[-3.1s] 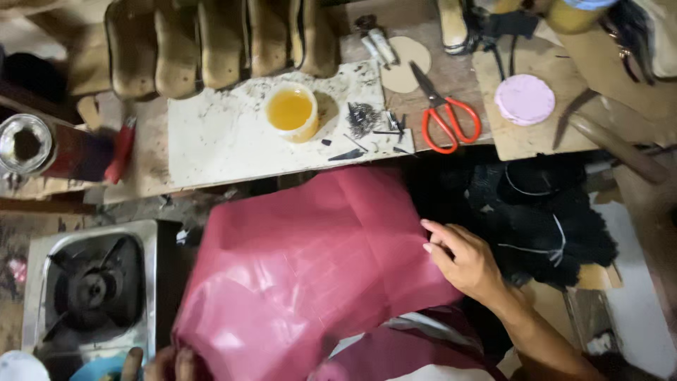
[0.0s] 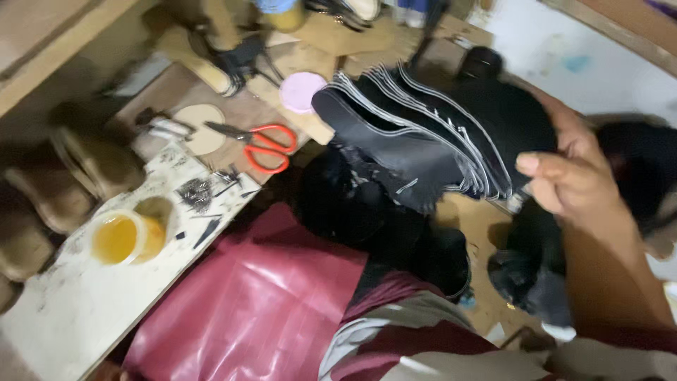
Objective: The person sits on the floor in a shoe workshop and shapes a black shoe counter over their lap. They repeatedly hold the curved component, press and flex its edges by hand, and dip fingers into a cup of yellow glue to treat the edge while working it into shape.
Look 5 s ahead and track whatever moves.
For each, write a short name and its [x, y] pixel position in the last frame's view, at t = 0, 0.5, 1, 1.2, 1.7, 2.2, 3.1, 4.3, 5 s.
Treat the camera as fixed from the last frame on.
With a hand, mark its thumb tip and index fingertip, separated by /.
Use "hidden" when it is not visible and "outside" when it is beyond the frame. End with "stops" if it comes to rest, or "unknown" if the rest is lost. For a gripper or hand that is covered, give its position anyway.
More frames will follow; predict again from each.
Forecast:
stack of black shoe uppers: [439, 135] [264, 167] outside outside stops
maroon leather sheet: [249, 307] [268, 314] [233, 313] stops
left hand: [127, 353]/[109, 350] outside [165, 380]/[157, 377] [150, 373]/[136, 371] [105, 328]/[61, 330] [157, 346]/[152, 352] [184, 314]/[180, 321] [195, 345]/[171, 339] [184, 345]/[164, 321]
right hand: [513, 165]/[509, 90] [357, 206]/[337, 132] [93, 342]/[6, 348] [106, 332]/[25, 332] [193, 291]/[163, 279] [207, 275]/[190, 267] [203, 286]/[184, 273] [146, 284]/[130, 264] [144, 280]/[134, 274]

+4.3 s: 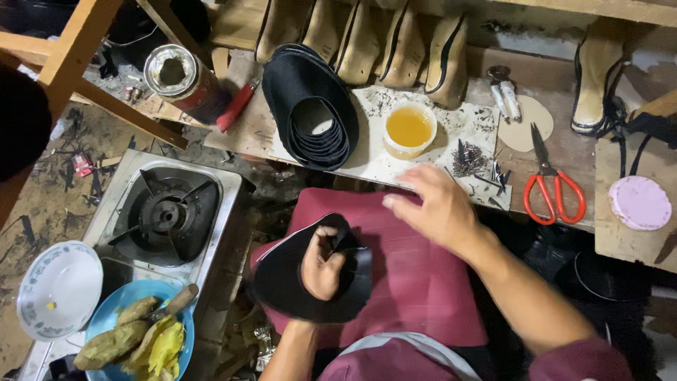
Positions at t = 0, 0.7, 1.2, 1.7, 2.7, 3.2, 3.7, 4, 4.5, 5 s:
black shoe upper: [310, 271] [300, 238] [322, 238] [335, 243] [293, 246] [353, 239] [389, 234] [369, 246] [334, 248] [346, 260]
left hand: [344, 256]/[341, 235] [340, 246]/[346, 217] [358, 246]/[366, 217] [362, 244]/[371, 216] [334, 229]/[330, 198] [386, 213]/[389, 188] [406, 194]/[396, 174] [391, 210]/[391, 181] [367, 222]/[357, 188] [360, 228]/[350, 211]
right hand: [392, 206]/[399, 183] [401, 207]/[400, 195] [407, 236]/[377, 226] [405, 249]/[375, 238] [410, 162]/[416, 153] [416, 228]/[395, 216] [428, 223]/[410, 216] [431, 231]/[407, 218] [419, 257]/[398, 242] [382, 241]/[384, 202]

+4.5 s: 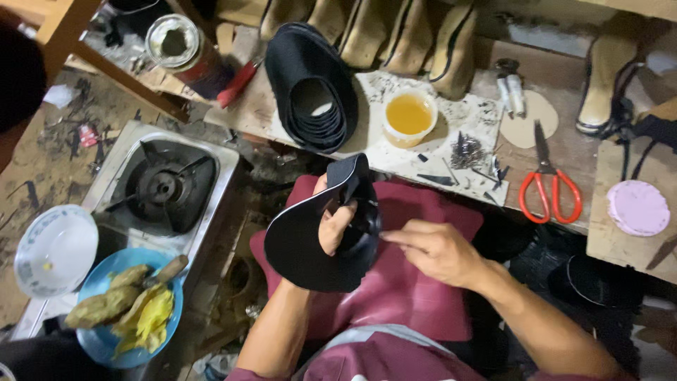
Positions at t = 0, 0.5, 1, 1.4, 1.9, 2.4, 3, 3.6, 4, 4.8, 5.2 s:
black shoe upper: [322, 229] [334, 243] [345, 226] [315, 252] [291, 225] [299, 234] [323, 227] [346, 250] [322, 261] [330, 260] [320, 235]
left hand: [356, 206]/[349, 171] [350, 212]/[342, 194] [359, 220]/[352, 206] [346, 225]/[347, 222] [342, 205]/[349, 204] [342, 199]/[350, 196] [342, 192]/[351, 195] [350, 209]/[360, 204] [324, 196]/[329, 193] [333, 193]/[339, 186] [310, 189]/[317, 181]
right hand: [406, 245]/[387, 229] [372, 227]/[377, 188] [371, 210]/[375, 177] [394, 148]/[410, 114] [381, 216]/[368, 193] [385, 221]/[361, 212] [386, 236]/[359, 233] [382, 201]/[373, 192] [400, 144]/[410, 109] [389, 229]/[365, 221] [401, 144]/[404, 120]

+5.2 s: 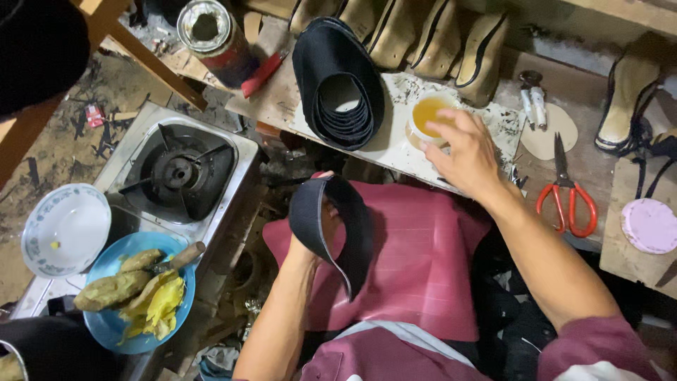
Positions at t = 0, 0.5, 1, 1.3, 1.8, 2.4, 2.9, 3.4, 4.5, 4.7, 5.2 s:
black shoe upper: [333, 233] [328, 253] [335, 247] [338, 247] [330, 240] [320, 229] [326, 235] [318, 231] [312, 246] [301, 246] [317, 245]
left hand: [327, 186]/[334, 179] [341, 198]/[344, 194] [344, 192]/[349, 191] [357, 212]/[367, 213] [354, 212]/[367, 209] [340, 194]/[353, 192] [359, 224]/[366, 228] [352, 215]/[360, 219] [355, 225]/[364, 220] [342, 219]/[352, 214] [362, 227]/[374, 218]
right hand: [423, 149]/[429, 125] [413, 197]/[410, 186] [399, 231]/[383, 220] [387, 226]/[380, 201] [399, 225]/[377, 219] [396, 228]/[379, 224] [408, 160]/[415, 127] [421, 200]/[417, 190] [426, 147]/[433, 118] [428, 142]/[438, 127] [407, 229]/[385, 218]

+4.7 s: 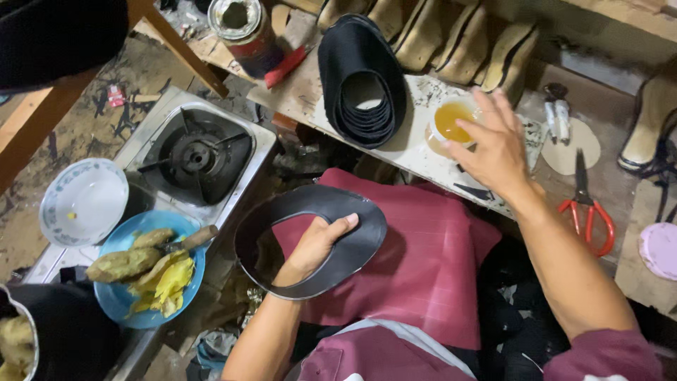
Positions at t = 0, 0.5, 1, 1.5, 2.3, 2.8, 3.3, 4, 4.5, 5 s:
black shoe upper: [311, 241] [325, 244] [318, 248] [310, 248] [355, 238] [359, 231] [342, 224] [347, 214] [352, 205] [348, 212]
left hand: [354, 218]/[365, 214] [375, 227]/[387, 220] [366, 220]/[376, 214] [351, 205]/[362, 209] [371, 214]/[375, 219] [366, 208]/[381, 213] [368, 218]/[370, 226] [375, 205]/[386, 207] [374, 196]/[383, 196] [380, 206]/[390, 205]
right hand: [447, 148]/[459, 135] [419, 234]/[398, 220] [417, 243]/[401, 235] [419, 229]/[401, 217] [407, 231]/[392, 210] [400, 239]/[394, 208] [442, 156]/[458, 126] [413, 238]/[391, 224] [405, 246]/[388, 248] [422, 225]/[408, 213]

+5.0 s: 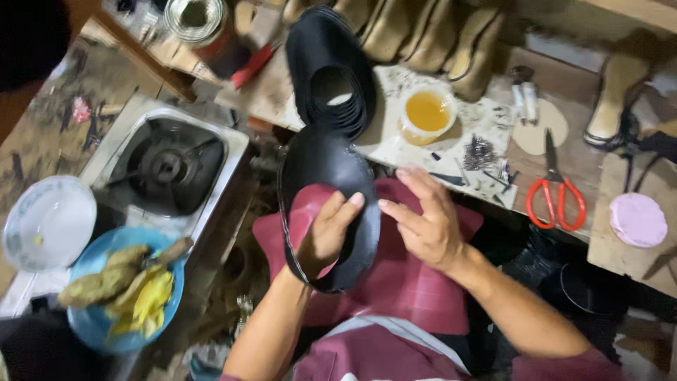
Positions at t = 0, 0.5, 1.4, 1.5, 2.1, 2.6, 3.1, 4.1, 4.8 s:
black shoe upper: [329, 207] [320, 205] outside outside outside hidden hidden hidden hidden
black shoe upper: hidden hidden hidden hidden hidden [347, 179] [352, 241] [323, 251] [331, 222]
left hand: [355, 198]/[366, 196] [358, 191]/[362, 185] [357, 228]/[361, 218] [354, 223]/[358, 211] [357, 165]/[350, 138] [345, 198]/[346, 194] [377, 225]/[376, 223] [365, 233]/[362, 224] [352, 220]/[350, 187]
right hand: [398, 213]/[383, 203] [384, 265]/[423, 209] outside outside [501, 192]/[525, 167] [437, 205]/[442, 181] [405, 216]/[406, 190] [392, 226]/[393, 200] [414, 147]/[431, 117]

